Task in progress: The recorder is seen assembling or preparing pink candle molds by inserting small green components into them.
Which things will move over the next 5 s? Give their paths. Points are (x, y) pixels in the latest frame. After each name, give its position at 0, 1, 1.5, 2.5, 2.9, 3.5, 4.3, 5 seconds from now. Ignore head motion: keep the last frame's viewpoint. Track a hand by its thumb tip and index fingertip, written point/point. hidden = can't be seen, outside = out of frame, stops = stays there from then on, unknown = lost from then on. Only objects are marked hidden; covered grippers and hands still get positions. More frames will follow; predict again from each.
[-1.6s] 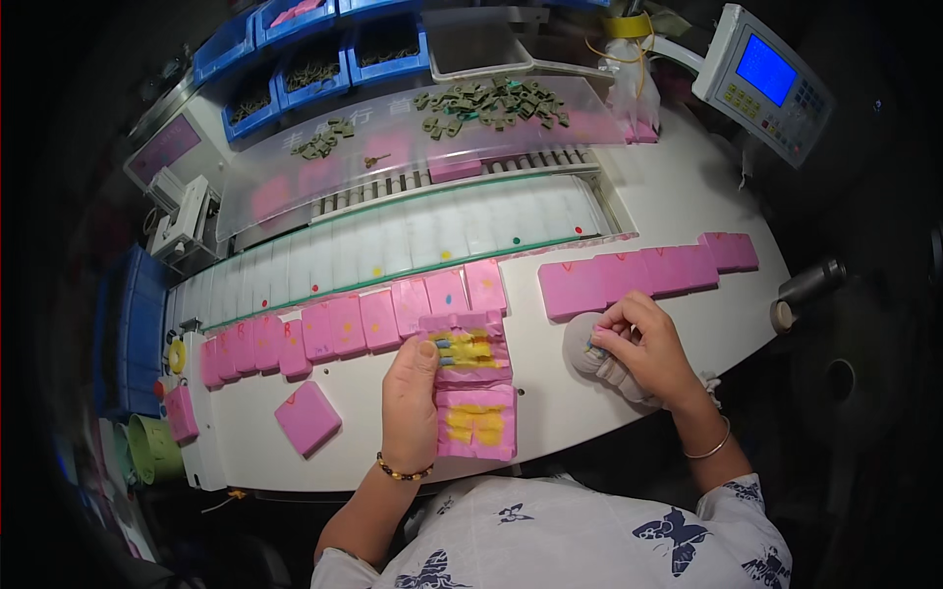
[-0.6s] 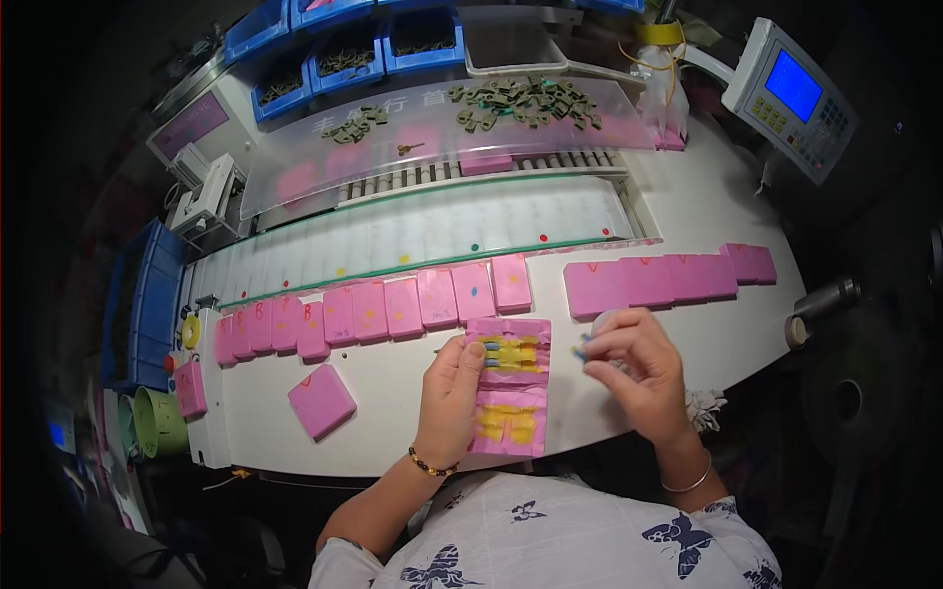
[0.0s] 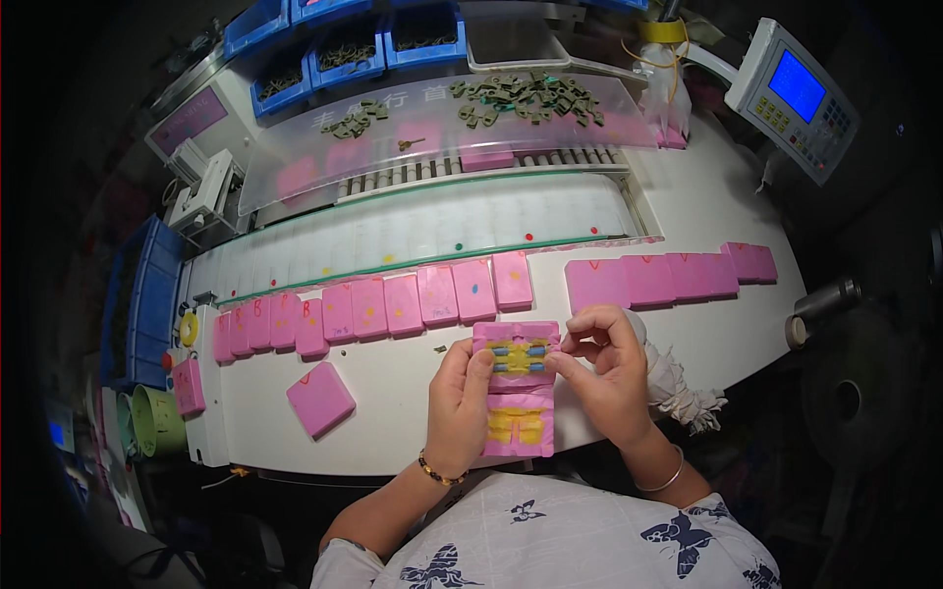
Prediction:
pink silicone mold with yellow lining: (516, 389) (536, 384) (536, 387) (508, 382) (495, 383) (348, 369) (209, 267) (209, 267)
pink silicone mold with yellow lining: (321, 399) (321, 399) (321, 399) (321, 399) (321, 399) (321, 399) (321, 399) (451, 398)
left hand: (485, 354)/(501, 347) (507, 361)/(514, 346) (520, 392)/(516, 353) (501, 375)/(519, 363) (494, 371)/(509, 357) (492, 360)/(454, 318) (298, 272)/(265, 261) (450, 417)/(439, 380)
right hand: (550, 362)/(569, 321) (542, 357)/(541, 339) (542, 382)/(542, 356) (555, 362)/(537, 353) (537, 376)/(539, 362) (501, 350)/(507, 328) (536, 380)/(533, 367) (512, 407)/(510, 393)

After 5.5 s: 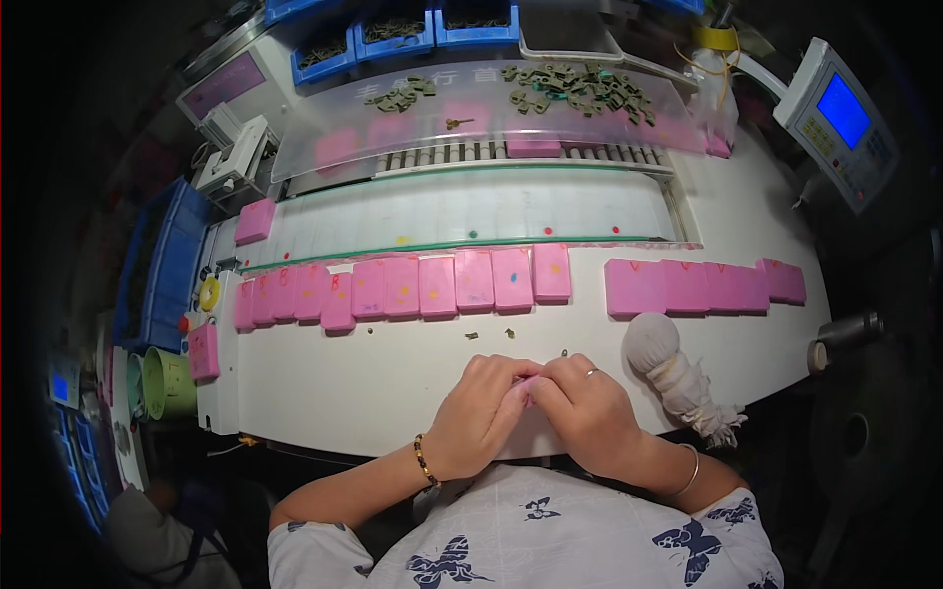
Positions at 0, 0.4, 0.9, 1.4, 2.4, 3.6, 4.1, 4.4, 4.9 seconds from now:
pink silicone mold with yellow lining: (526, 389) (530, 385) (539, 403) (537, 427) (564, 375) (533, 371) stops
small pink mold insert with blue prongs: hidden hidden hidden hidden hidden (472, 350) (504, 371) (501, 353) (522, 347)
green molded wax piece: hidden (521, 358) (530, 373) (523, 404) (522, 391) (514, 340) (527, 366) (538, 356) (556, 345)
left hand: (520, 395)/(532, 372) (501, 340)/(509, 343) (512, 345)/(527, 347) (528, 353)/(550, 360) (553, 405)/(544, 386) (509, 356)/(507, 322) (538, 382)/(539, 361) (536, 372)/(519, 331) (524, 366)/(519, 336)
right hand: (546, 406)/(537, 390) (541, 448)/(562, 438) (535, 402)/(529, 372) (543, 423)/(550, 411) (561, 387)/(572, 367) (571, 350)/(584, 343) (546, 369)/(554, 362) (592, 318)/(600, 304) (548, 356)/(546, 333)

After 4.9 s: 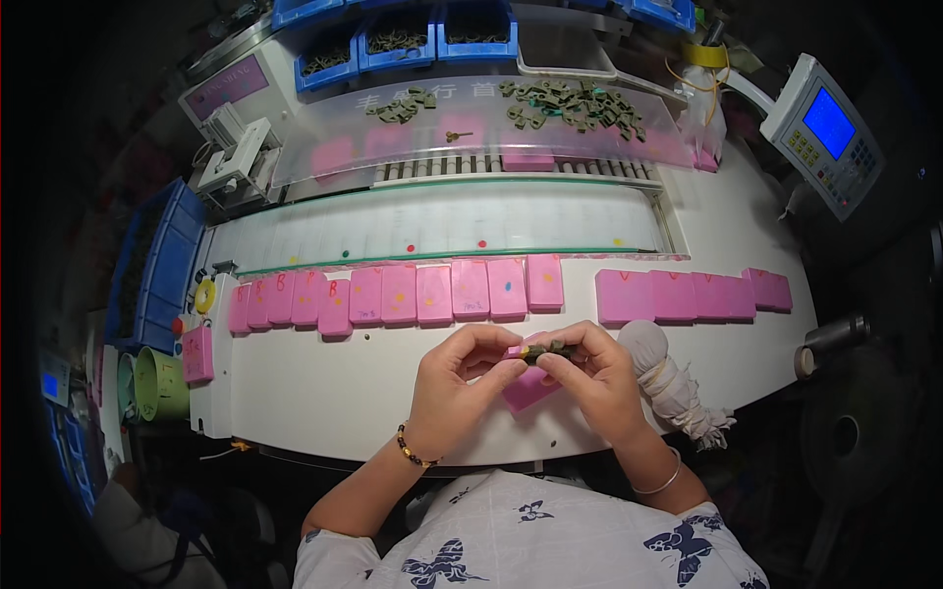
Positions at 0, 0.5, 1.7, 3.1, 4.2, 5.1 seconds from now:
pink silicone mold with yellow lining: (529, 378) (529, 378) (529, 378) (517, 349) (532, 389) (533, 389)
small pink mold insert with blue prongs: (517, 352) (498, 352) hidden (429, 350) stops
green molded wax piece: (550, 350) (551, 352) (460, 314) hidden hidden hidden
white tied cloth powder pouch: (669, 383) (669, 383) (669, 383) (669, 383) (669, 383) (592, 361)
left hand: (519, 371)/(514, 341) (486, 353)/(486, 336) (447, 328)/(467, 340) (476, 302)/(516, 304) (519, 436)/(524, 343) (517, 454)/(500, 322)
right hand: (542, 361)/(539, 339) (542, 364)/(537, 347) (554, 361)/(557, 290) (546, 414)/(539, 401) (540, 412)/(546, 361) (589, 378)/(555, 344)

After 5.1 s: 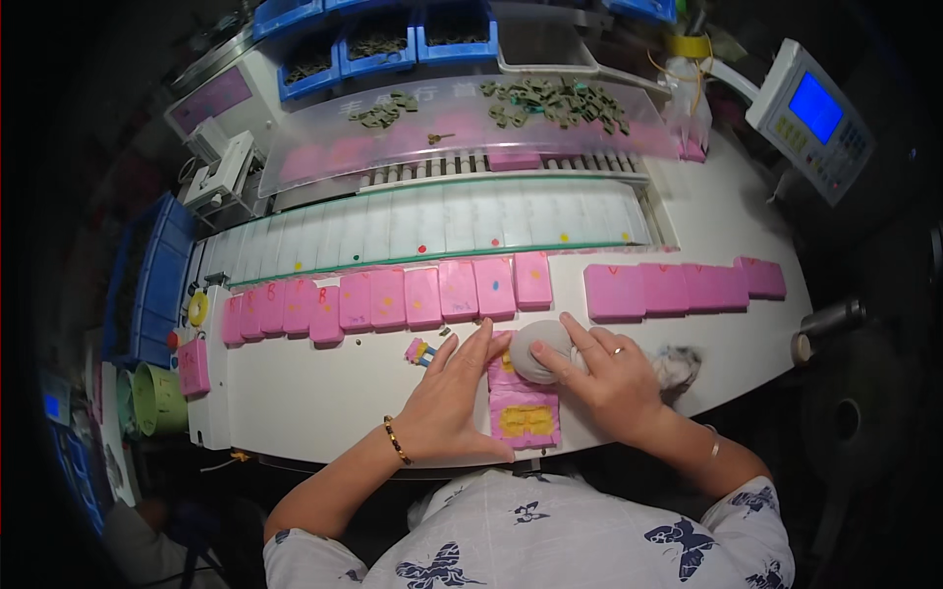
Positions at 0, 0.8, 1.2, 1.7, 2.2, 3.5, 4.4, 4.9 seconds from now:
pink silicone mold with yellow lining: (523, 392) (523, 392) (523, 392) (523, 392) (529, 394) (540, 398) (539, 399) (621, 362)
white tied cloth powder pouch: (582, 358) (593, 414) (597, 418) (654, 363) stops
left hand: (512, 453)/(490, 322) (524, 449)/(495, 328) (524, 452)/(493, 328) (527, 453)/(493, 336) (527, 402)/(470, 307) (526, 354)/(532, 340) (525, 358)/(529, 347) (422, 351)/(413, 339)
right hand: (581, 375)/(545, 342) (560, 440)/(517, 418) (591, 440)/(550, 424) (572, 374)/(574, 314) (542, 350)/(531, 334) (565, 347)/(546, 335) (545, 370)/(534, 348) (638, 336)/(631, 308)

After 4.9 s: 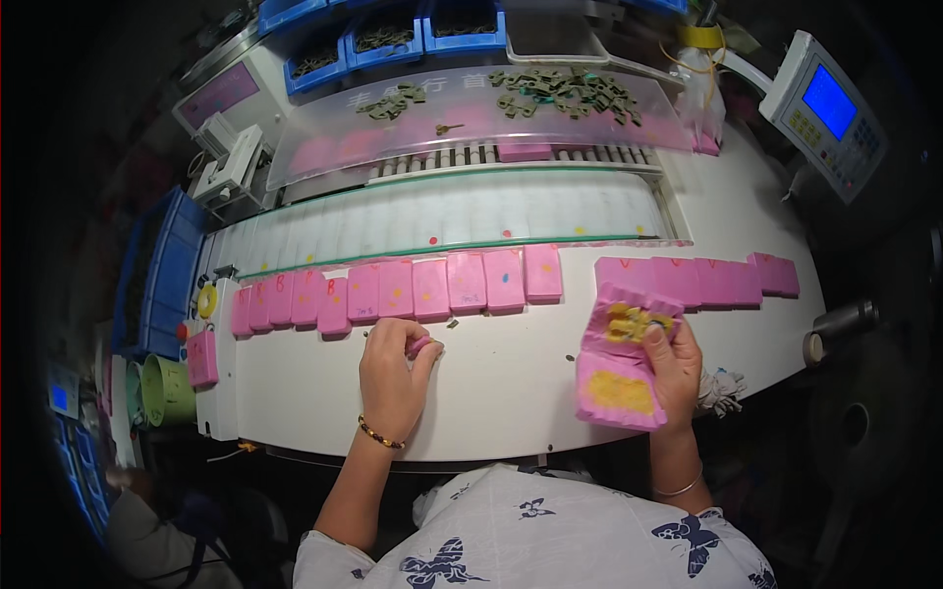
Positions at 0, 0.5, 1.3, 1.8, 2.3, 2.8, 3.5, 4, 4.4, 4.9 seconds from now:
pink silicone mold with yellow lining: (628, 358) (692, 347) (643, 358) (581, 379) (576, 387) (558, 390) (552, 386) (548, 391) (550, 394) (548, 384)
small pink mold insert with blue prongs: (420, 348) (620, 325) (586, 307) (564, 345) (558, 351) (540, 354) (531, 364) (531, 363) (530, 365) (525, 371)
left hand: (428, 344)/(419, 332) (626, 323)/(620, 312) (567, 310)/(569, 299) (549, 348)/(532, 334) (550, 359)/(547, 326) (554, 373)/(548, 329) (540, 372)/(537, 340) (541, 377)/(538, 326) (537, 385)/(533, 326) (532, 382)/(535, 343)
right hand: (646, 331)/(640, 303) (716, 329)/(715, 308) (660, 330)/(654, 304) (599, 348)/(589, 327) (596, 355)/(582, 331) (577, 359)/(560, 339) (576, 369)/(560, 357) (563, 388)/(555, 354) (565, 383)/(553, 351) (571, 377)/(557, 358)

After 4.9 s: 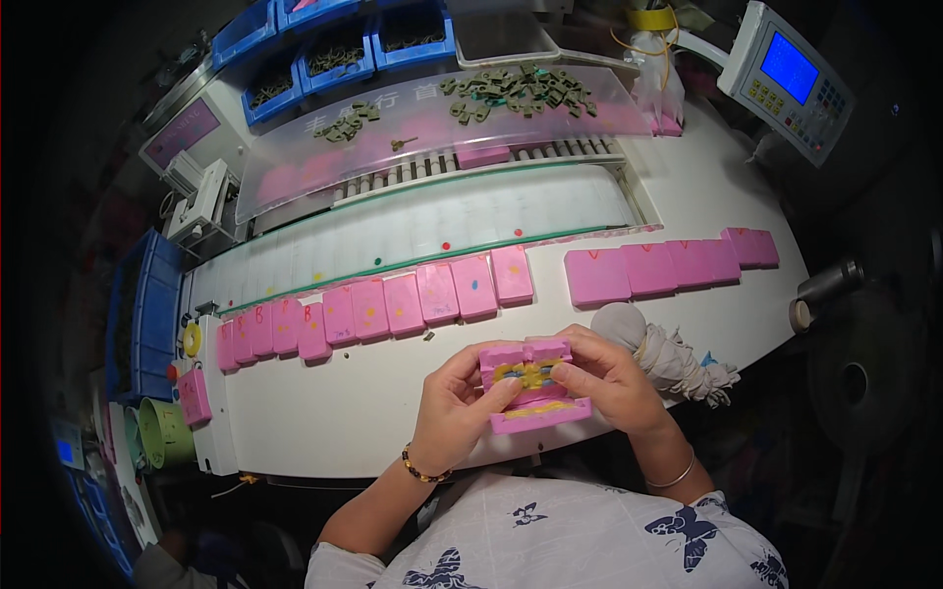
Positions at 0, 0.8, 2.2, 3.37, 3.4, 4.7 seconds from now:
pink silicone mold with yellow lining: (532, 384) (532, 377) (257, 251) stops
white tied cloth powder pouch: (659, 353) (659, 353) (650, 351) (740, 301) (744, 298) (655, 363)
row of five pink molds: (672, 265) (672, 265) (672, 265) (676, 266) (676, 266) (501, 387)
left hand: (514, 384)/(514, 345) (502, 379)/(510, 351) (531, 279)/(526, 231) unknown
right hand: (554, 375)/(537, 358) (543, 390)/(544, 360) (631, 379)/(648, 330) (740, 256)/(734, 261) (746, 256)/(742, 261) (650, 326)/(650, 313)

